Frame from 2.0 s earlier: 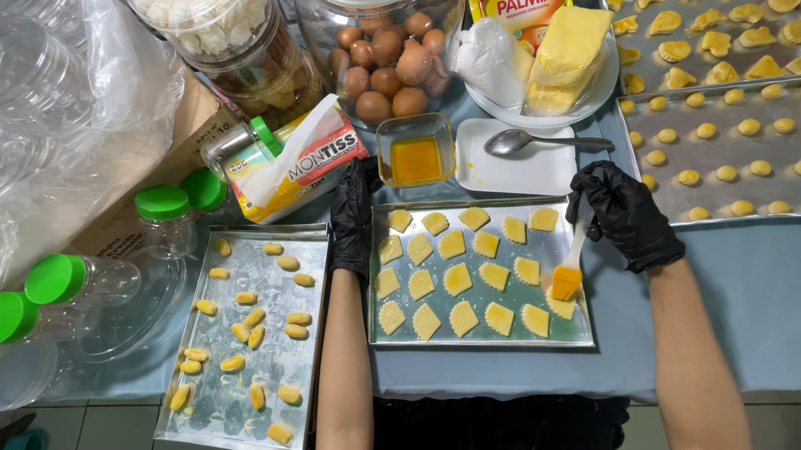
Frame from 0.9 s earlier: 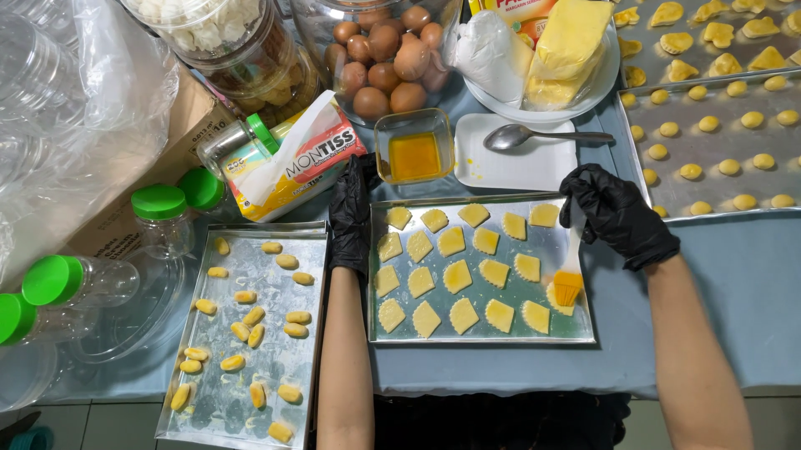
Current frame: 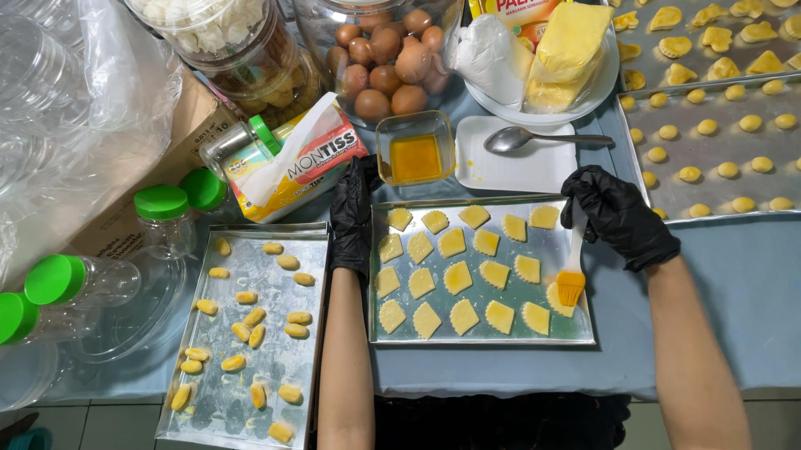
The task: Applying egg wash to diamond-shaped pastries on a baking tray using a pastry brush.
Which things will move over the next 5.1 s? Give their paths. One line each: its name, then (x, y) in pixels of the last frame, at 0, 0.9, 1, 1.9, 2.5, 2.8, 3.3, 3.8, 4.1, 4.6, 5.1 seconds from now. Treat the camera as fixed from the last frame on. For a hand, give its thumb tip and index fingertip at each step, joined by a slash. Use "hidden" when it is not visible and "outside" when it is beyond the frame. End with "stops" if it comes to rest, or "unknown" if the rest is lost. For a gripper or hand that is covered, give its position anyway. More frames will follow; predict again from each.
pastry brush with orange bristles and clear handle: (576, 250) (573, 251) (573, 244) (488, 152) (506, 164) (558, 187) (580, 254) (573, 258) (576, 258) (571, 256) (566, 254)
right hand: (579, 186)/(571, 194) (593, 172)/(578, 174) (599, 162)/(584, 167) (511, 144)/(532, 138) (558, 147)/(549, 153) (610, 148)/(598, 167) (583, 206)/(574, 196) (570, 207)/(566, 211) (573, 206)/(567, 210) (569, 205)/(565, 203) (567, 201)/(563, 198)

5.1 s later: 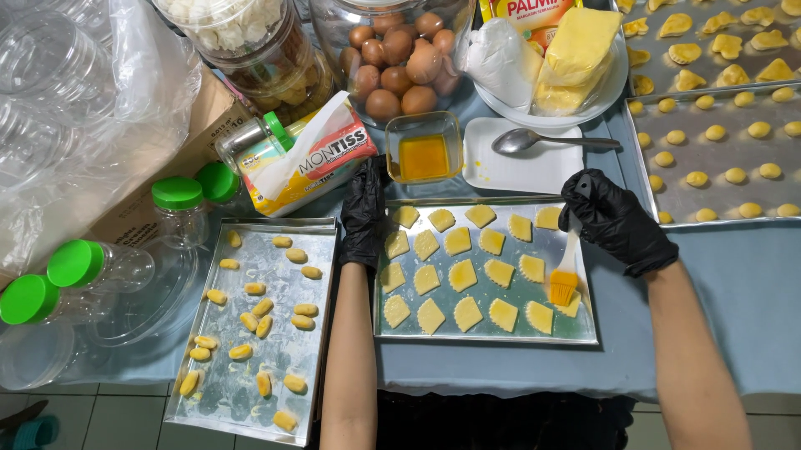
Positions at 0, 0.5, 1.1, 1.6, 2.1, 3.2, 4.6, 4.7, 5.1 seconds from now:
pastry brush with orange bristles and clear handle: (569, 250) (576, 246) (585, 245) (590, 243) (592, 236) (584, 244) (507, 156) (496, 152) (475, 163)
left hand: (371, 191)/(376, 169) (370, 187)/(375, 166) (370, 188)/(375, 167) (369, 190)/(372, 166) (369, 192)/(371, 167) (367, 190)/(371, 168) (375, 187)/(378, 162) (377, 188)/(377, 161) (374, 175)/(364, 155)
right hand: (571, 198)/(568, 195) (579, 194)/(575, 192) (582, 189)/(578, 194) (588, 184)/(582, 187) (593, 179)/(583, 175) (583, 182)/(571, 180) (570, 136)/(556, 139) (545, 134)/(536, 133) (493, 156)/(505, 155)

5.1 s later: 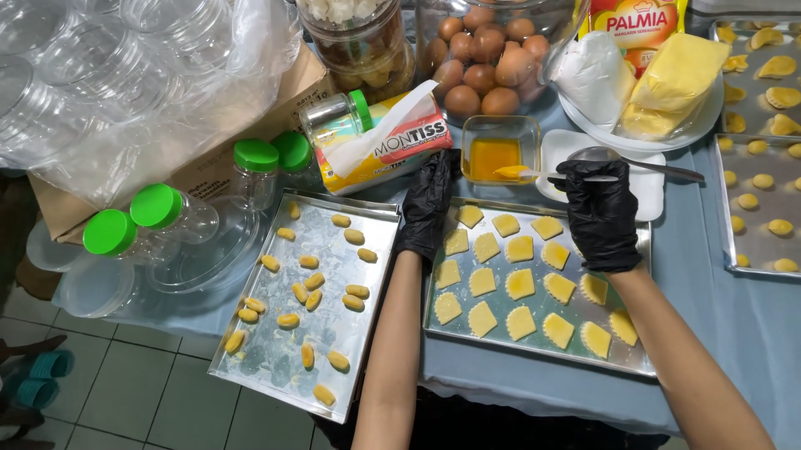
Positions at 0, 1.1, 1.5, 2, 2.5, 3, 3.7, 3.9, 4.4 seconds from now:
pastry brush with orange bristles and clear handle: (557, 175) (555, 271) (555, 274) (545, 281) (573, 214) (554, 184) (578, 173) (584, 174) (559, 239)
right hand: (578, 171)/(592, 172) (577, 233)/(580, 225) (570, 245)/(574, 237) (558, 249)/(558, 243) (626, 184)/(632, 195) (582, 197)/(582, 190) (622, 183)/(622, 177) (646, 176)/(645, 174) (595, 195)/(584, 197)

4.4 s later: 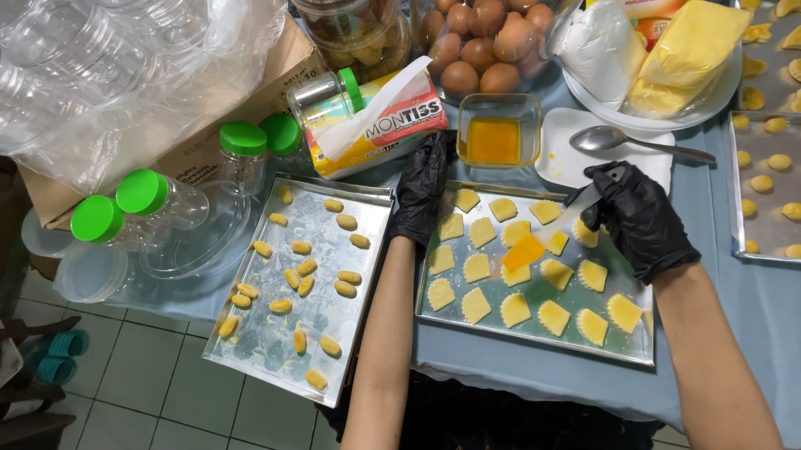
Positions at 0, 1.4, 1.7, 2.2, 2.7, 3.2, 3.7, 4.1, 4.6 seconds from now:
pastry brush with orange bristles and clear handle: (559, 222) (546, 257) (547, 259) (534, 263) (533, 265) (533, 266) (545, 261) (545, 259) (541, 253)
right hand: (599, 175)/(588, 178) (564, 210)/(554, 212) (566, 211)/(555, 213) (547, 219)/(535, 219) (544, 218)/(538, 226) (545, 223)/(533, 223) (564, 215)/(549, 212) (560, 215)/(551, 211) (560, 207)/(555, 208)

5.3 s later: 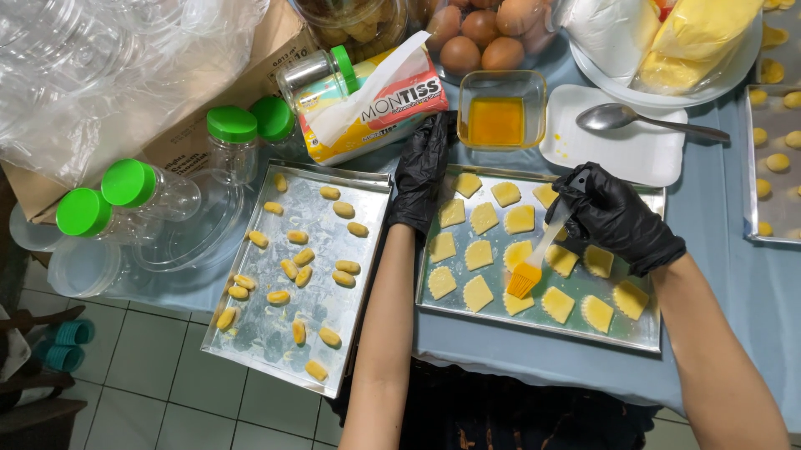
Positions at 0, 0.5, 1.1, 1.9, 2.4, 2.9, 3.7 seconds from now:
pastry brush with orange bristles and clear handle: (544, 243) (540, 247) (553, 243) (575, 220) (562, 238) (582, 201) (560, 134)
right hand: (562, 191)/(559, 195) (554, 195)/(551, 201) (569, 198)/(560, 193) (600, 164)/(598, 173) (580, 189)/(577, 194) (632, 147)/(629, 156) (617, 105)/(620, 110)

